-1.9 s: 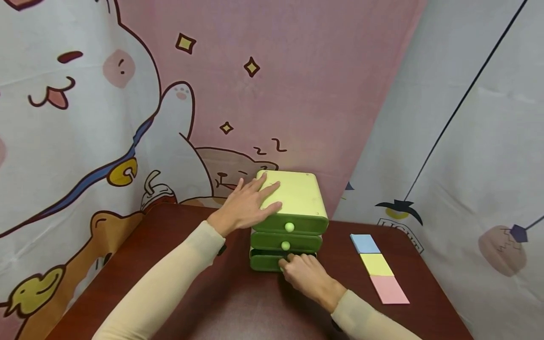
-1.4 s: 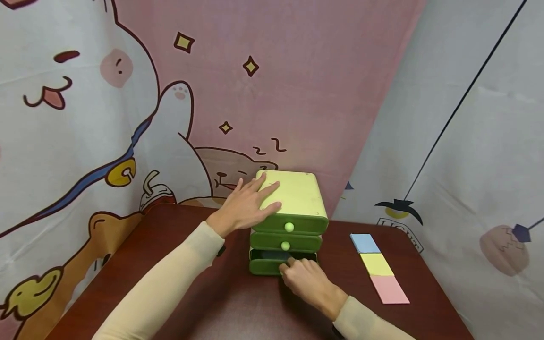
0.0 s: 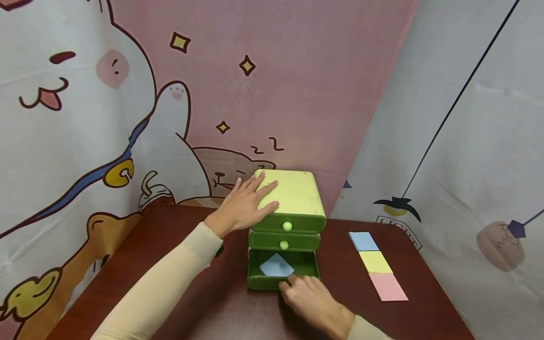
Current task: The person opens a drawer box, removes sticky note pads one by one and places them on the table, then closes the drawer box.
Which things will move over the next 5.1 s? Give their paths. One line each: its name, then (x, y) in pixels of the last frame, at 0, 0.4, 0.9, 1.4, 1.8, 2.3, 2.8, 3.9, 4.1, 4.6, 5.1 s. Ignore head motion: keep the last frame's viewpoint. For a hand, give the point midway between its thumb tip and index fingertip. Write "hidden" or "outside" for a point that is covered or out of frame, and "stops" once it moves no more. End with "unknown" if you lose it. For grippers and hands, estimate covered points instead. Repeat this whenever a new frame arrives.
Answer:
green plastic drawer with round knob: (280, 278) (281, 281) (283, 286) (284, 289) (284, 291) stops
right hand: (295, 293) (294, 297) (295, 301) (294, 305) (292, 307) (295, 311) (292, 309) (285, 293) (285, 288) (282, 283) (278, 284)

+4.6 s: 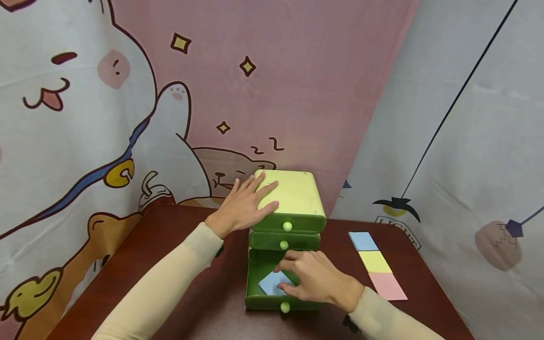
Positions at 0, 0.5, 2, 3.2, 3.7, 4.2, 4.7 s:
blue sticky note pad: (275, 283) (275, 283) (275, 286) (276, 280) (274, 276) (276, 270) (278, 270)
right hand: (282, 282) (278, 284) (280, 294) (278, 291) (274, 288) (277, 283) (280, 282)

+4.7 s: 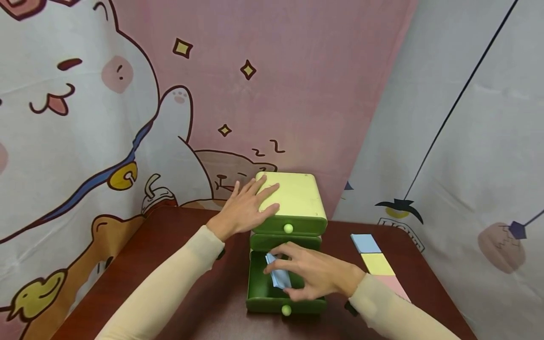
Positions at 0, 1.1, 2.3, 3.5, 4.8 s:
blue sticky note pad: (278, 271) (291, 274) (322, 271) (344, 244) (336, 239)
right hand: (280, 284) (292, 285) (323, 278) (346, 244) (340, 234)

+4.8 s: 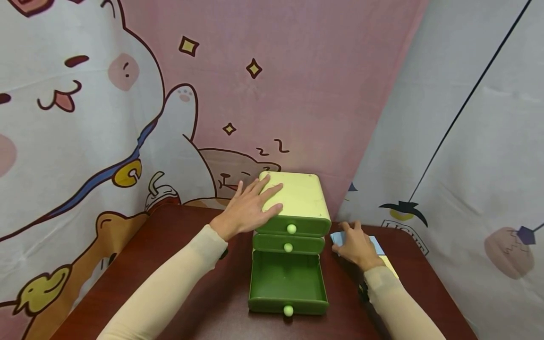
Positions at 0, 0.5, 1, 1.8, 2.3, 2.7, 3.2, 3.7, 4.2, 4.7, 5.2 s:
right hand: (344, 236) (345, 247) (346, 250) (346, 247) (342, 254) (333, 257) (317, 268) (302, 289) (294, 309) (294, 321) (295, 314)

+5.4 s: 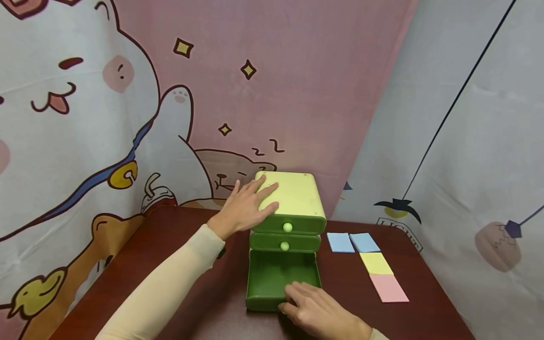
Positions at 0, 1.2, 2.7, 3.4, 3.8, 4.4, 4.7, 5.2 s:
green plastic drawer with round knob: (284, 290) (283, 285) (283, 276) (282, 270) (281, 266) (278, 261) stops
right hand: (292, 309) (290, 301) (293, 291) (290, 283) (289, 277) (288, 270) stops

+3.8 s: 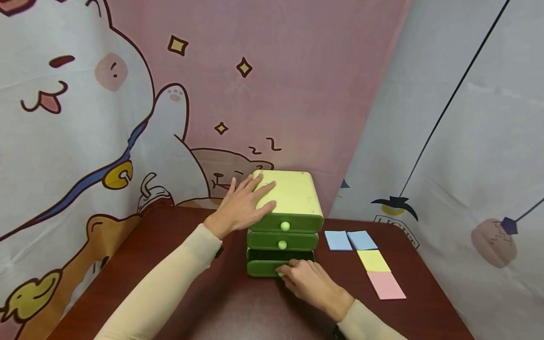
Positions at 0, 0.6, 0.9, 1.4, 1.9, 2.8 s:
green plastic drawer with round knob: (279, 265) (276, 260) (275, 258) stops
right hand: (287, 276) (286, 269) (287, 266) (286, 265) (286, 264) (288, 261)

